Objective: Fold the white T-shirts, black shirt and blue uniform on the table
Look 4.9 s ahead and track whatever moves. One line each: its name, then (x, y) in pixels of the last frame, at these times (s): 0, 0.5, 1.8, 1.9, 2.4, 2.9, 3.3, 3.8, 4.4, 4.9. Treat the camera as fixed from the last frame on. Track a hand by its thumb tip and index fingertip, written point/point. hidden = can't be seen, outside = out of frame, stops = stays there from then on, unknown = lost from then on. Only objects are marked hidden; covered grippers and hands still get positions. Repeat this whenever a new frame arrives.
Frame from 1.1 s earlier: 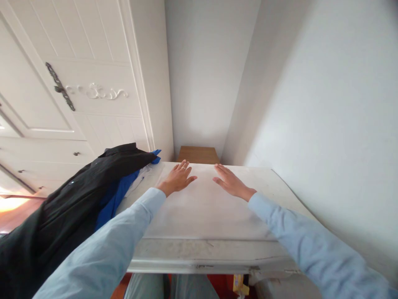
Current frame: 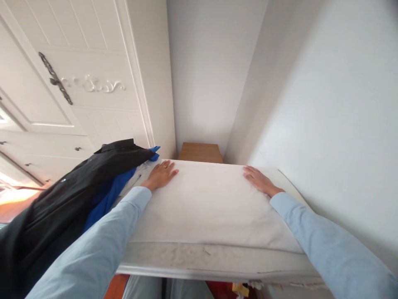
left hand: (176, 170)/(173, 164) (192, 182)/(189, 171) (162, 188)/(162, 177) (162, 188)/(162, 176) (162, 188)/(161, 176) (163, 188)/(161, 176) (163, 188)/(161, 176) (162, 188)/(161, 176) stops
right hand: (244, 175)/(242, 169) (226, 177)/(227, 170) unknown

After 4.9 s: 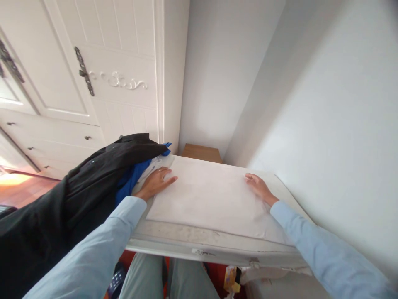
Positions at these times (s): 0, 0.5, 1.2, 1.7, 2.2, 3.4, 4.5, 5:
folded white T-shirt: (213, 196) (221, 202) (222, 200) (251, 209) (271, 217) (274, 219) stops
right hand: (246, 180)/(244, 177) (230, 191)/(225, 182) (213, 183)/(212, 174) (238, 179)/(240, 175) (259, 181)/(262, 184) stops

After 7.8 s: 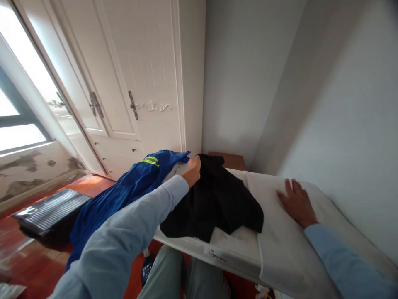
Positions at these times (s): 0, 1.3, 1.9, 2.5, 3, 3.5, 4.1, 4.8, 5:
black shirt: (211, 201) (209, 203) (209, 202) (209, 202) (209, 203) (208, 201) (208, 202) (201, 206) (204, 194)
left hand: (199, 156)/(200, 159) (196, 174)/(195, 179) (196, 174)/(196, 179) (197, 175)/(196, 181) (198, 175)/(196, 182) (198, 175)/(197, 182) (198, 176)/(196, 182) (185, 167)/(189, 171) (185, 167)/(190, 170)
right hand: (279, 191)/(286, 179) (283, 189)/(287, 180) (292, 190)/(297, 182) (294, 189)/(299, 183) (287, 192)/(296, 187) unknown

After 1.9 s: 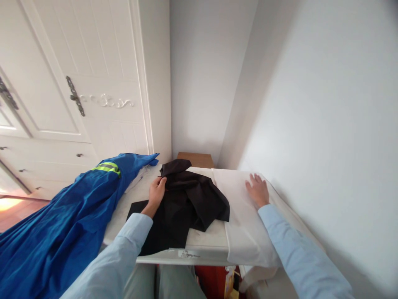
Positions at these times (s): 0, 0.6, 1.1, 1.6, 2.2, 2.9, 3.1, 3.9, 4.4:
black shirt: (180, 205) (180, 205) (181, 205) (180, 204) (179, 205) (175, 209) (180, 197) (191, 203) (197, 221)
left hand: (166, 178)/(166, 184) (167, 178)/(166, 185) (168, 179)/(166, 186) (168, 179)/(167, 186) (168, 179)/(166, 186) (153, 172)/(157, 176) (153, 172)/(158, 175) (173, 181)/(172, 181) (177, 189)/(178, 191)

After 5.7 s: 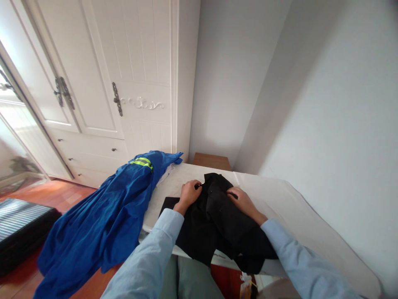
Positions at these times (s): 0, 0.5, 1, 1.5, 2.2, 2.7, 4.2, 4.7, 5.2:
black shirt: (221, 221) (221, 218) (221, 221) (223, 218) (227, 228) (227, 228) (220, 237) (207, 210) (203, 219)
left hand: (200, 188)/(202, 185) (197, 180)/(198, 177) (204, 164)/(201, 158) (194, 171)/(191, 166) (182, 195)/(182, 194) (195, 224)/(191, 212) (101, 165)/(98, 158) (158, 139)/(157, 132) (160, 184)/(153, 171)
right hand: (228, 194)/(225, 194) (232, 189)/(231, 182) (227, 194)/(227, 194) (253, 175)/(255, 174) (250, 185)/(251, 181) (251, 182)/(250, 181) (325, 174)/(308, 176) (264, 137)/(266, 140) (253, 187)/(256, 184)

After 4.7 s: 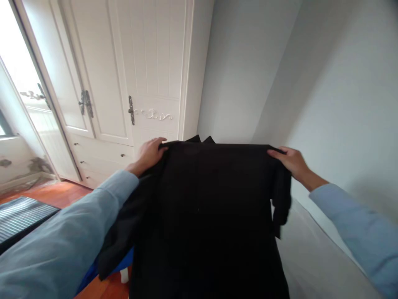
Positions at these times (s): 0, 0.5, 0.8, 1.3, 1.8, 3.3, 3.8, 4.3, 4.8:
black shirt: (208, 220) (204, 230) (204, 238) (203, 241) hidden (209, 238) (203, 236) stops
left hand: (165, 149)/(165, 142) (164, 192)/(158, 178) (144, 202)/(149, 195) (144, 176)/(148, 176) (137, 165)/(139, 164) (200, 194)/(198, 185) (200, 193)/(197, 185) (195, 188)/(188, 182) (196, 189)/(188, 182)
right hand: (266, 151)/(268, 154) (256, 201)/(260, 198) (257, 209)/(260, 212) (262, 214)/(268, 219) unknown

